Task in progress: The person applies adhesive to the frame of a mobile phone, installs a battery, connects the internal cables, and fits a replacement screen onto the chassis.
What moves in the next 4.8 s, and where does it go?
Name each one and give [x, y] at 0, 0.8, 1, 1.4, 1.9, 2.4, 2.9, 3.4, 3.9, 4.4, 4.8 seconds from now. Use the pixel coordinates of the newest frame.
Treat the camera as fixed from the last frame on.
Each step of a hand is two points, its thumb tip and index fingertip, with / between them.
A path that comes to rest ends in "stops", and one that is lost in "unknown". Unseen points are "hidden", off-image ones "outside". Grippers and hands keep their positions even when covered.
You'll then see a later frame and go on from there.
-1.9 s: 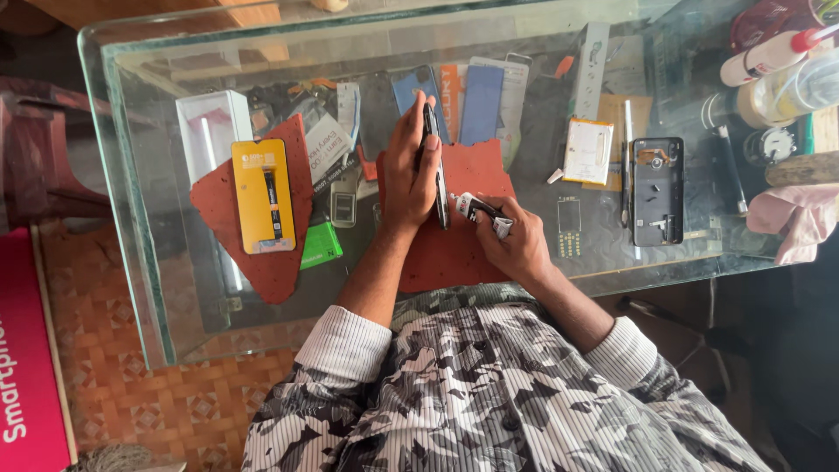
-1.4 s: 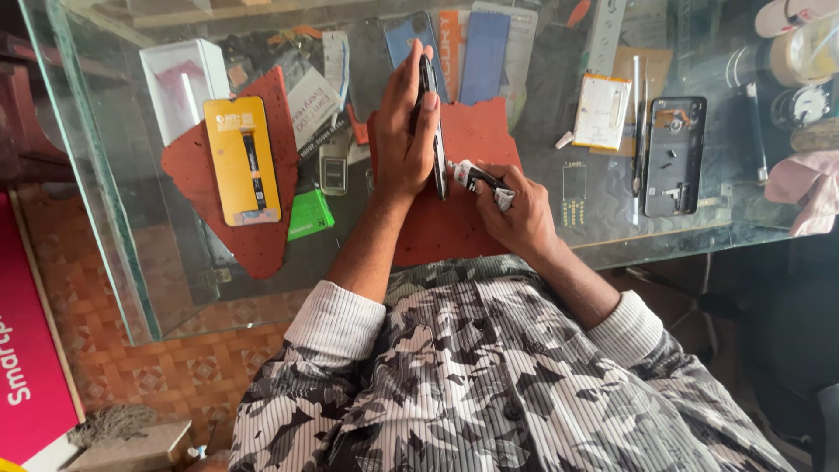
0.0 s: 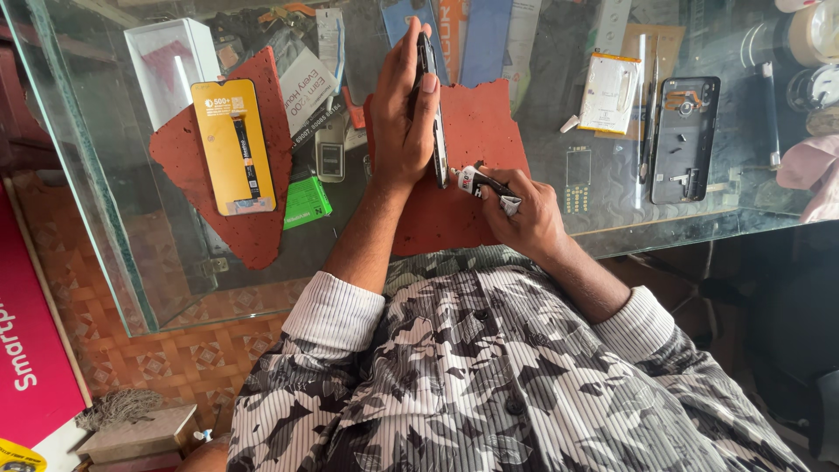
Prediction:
phone chassis frame: [434, 111] [435, 112] [435, 113] [430, 120] [423, 136] [442, 151] stops
black and white glue tube: [488, 187] [490, 198] [492, 199] [529, 184] [513, 172] [503, 156] [503, 155] [501, 156] [501, 159] [502, 167] [504, 173]
left hand: [427, 80]/[411, 25] [427, 81]/[412, 26] [426, 82]/[412, 27] [421, 93]/[404, 77] [425, 159]/[407, 151] [461, 184]/[434, 154] [465, 186]/[435, 156] [464, 185]/[439, 163] stops
right hand: [485, 190]/[486, 175] [489, 198]/[488, 184] [489, 200]/[490, 185] [530, 183]/[516, 173] [510, 170]/[510, 161] [498, 158]/[506, 144] [497, 158]/[505, 142] [497, 160]/[505, 145] [496, 161]/[505, 149] [497, 170]/[506, 157] [499, 177]/[506, 164]

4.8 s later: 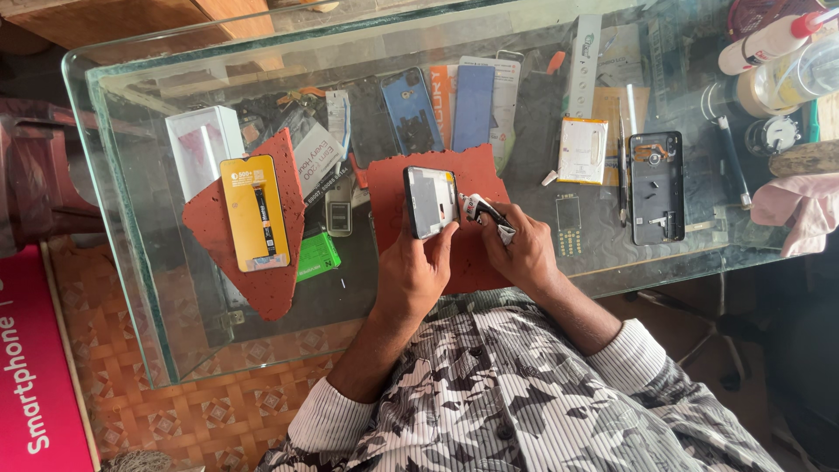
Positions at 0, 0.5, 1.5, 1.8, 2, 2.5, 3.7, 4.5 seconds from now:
phone chassis frame: [431, 201] [431, 201] [433, 201] [432, 201] [432, 201] [432, 200] outside [409, 167]
black and white glue tube: [489, 215] [490, 222] [492, 232] [493, 235] [495, 237] [495, 242] outside [488, 178]
left hand: [455, 228]/[428, 209] [454, 228]/[425, 203] [454, 229]/[423, 200] [454, 230]/[431, 211] [452, 229]/[431, 210] [452, 229]/[431, 211] outside [382, 198]/[349, 171]
right hand: [485, 219]/[490, 207] [486, 226]/[492, 213] [489, 235]/[494, 222] [489, 238]/[492, 224] [491, 241]/[493, 227] [492, 245]/[493, 233] outside [492, 167]/[467, 166]

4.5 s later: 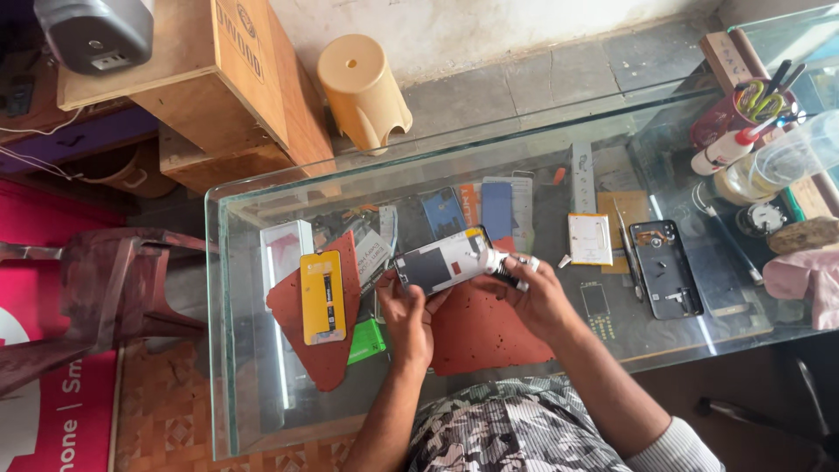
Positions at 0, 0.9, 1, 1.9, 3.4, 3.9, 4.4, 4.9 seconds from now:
phone chassis frame: [443, 261] [455, 289] [453, 295] [452, 297] [445, 250] stops
black and white glue tube: [509, 269] [500, 280] [498, 288] [520, 251] [478, 229] stops
square red rubber mat: [482, 312] [482, 312] [482, 312] [482, 312] [468, 269] stops
left hand: [421, 286]/[395, 266] [438, 276]/[442, 277] [439, 280]/[442, 282] [444, 278]/[444, 282] [435, 232]/[431, 203] stops
right hand: [511, 259]/[491, 259] [502, 275]/[486, 272] [499, 281]/[483, 278] [513, 247]/[512, 236] [473, 231]/[475, 214] stops

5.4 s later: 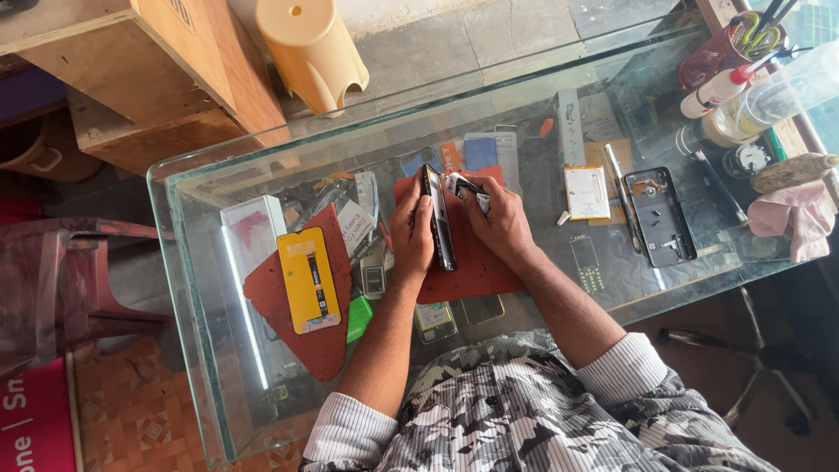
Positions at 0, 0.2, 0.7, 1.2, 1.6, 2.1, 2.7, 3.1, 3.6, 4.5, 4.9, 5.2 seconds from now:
black and white glue tube: [468, 190] [468, 191] [468, 192] [467, 194] [467, 196] [468, 199] [468, 202] [469, 207] [472, 212] [475, 221] stops
right hand: [464, 193]/[467, 179] [464, 193]/[469, 183] [464, 194]/[469, 184] [463, 197]/[470, 189] [465, 199]/[471, 189] [464, 201]/[471, 192] [464, 205]/[471, 195] [465, 209]/[472, 199] [467, 214]/[473, 204] [470, 223]/[477, 213] [470, 228]/[477, 218] [472, 231]/[477, 221]

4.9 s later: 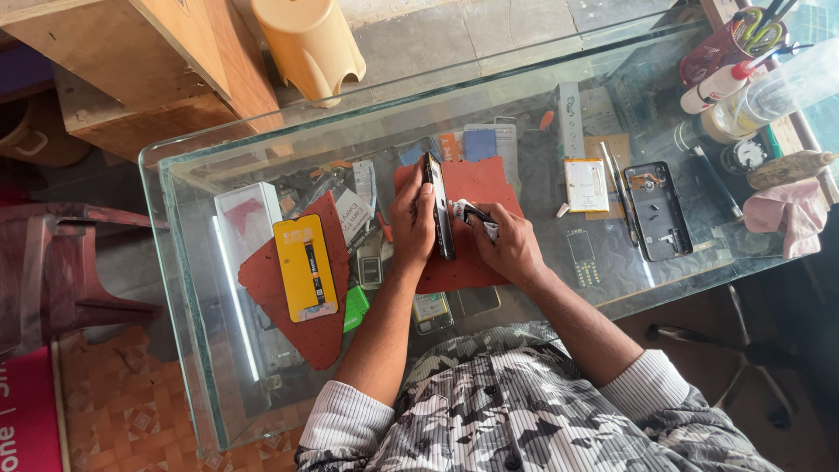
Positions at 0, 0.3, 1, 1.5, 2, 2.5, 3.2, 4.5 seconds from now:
black and white glue tube: [476, 218] [476, 220] [479, 230] [480, 238] [481, 245] [483, 251] [485, 262] [517, 255]
left hand: [428, 187]/[422, 158] [427, 186]/[422, 158] [427, 186]/[422, 158] [427, 186]/[422, 158] [427, 185]/[422, 158] [427, 184]/[422, 157] [426, 185]/[421, 157] [394, 191]/[413, 194]
right hand: [471, 221]/[478, 211] [472, 223]/[478, 214] [474, 233]/[480, 223] [476, 241]/[480, 228] [478, 249]/[483, 237] [480, 256]/[484, 244] [481, 267]/[485, 253] [515, 255]/[507, 249]

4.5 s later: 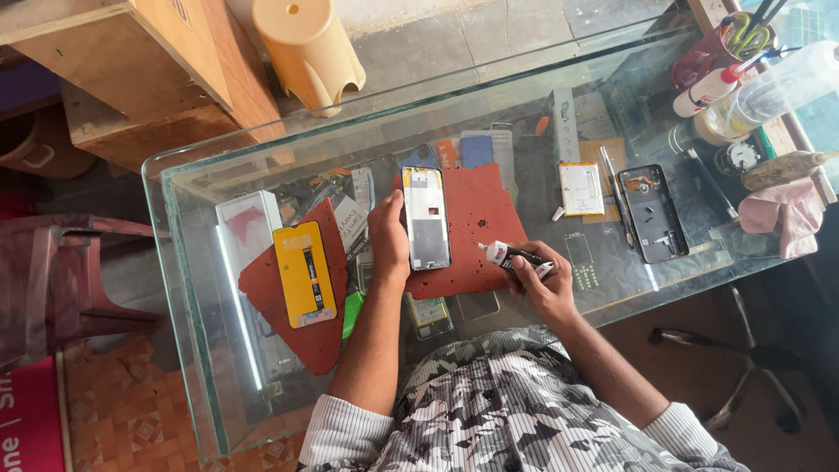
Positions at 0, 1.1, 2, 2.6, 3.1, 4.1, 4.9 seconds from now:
black and white glue tube: [518, 260] [496, 274] [489, 275] [490, 275] [491, 274] stops
left hand: [396, 196]/[415, 199] [332, 209]/[408, 176] [346, 203]/[407, 178] [347, 203]/[408, 178] [347, 203]/[406, 179] [351, 202]/[404, 181] [343, 207]/[406, 180]
right hand: [515, 259]/[508, 253] [491, 273]/[491, 266] [485, 276]/[487, 268] [485, 277]/[488, 269] [486, 276]/[491, 269] [487, 274]/[491, 267] [489, 270]/[494, 266]

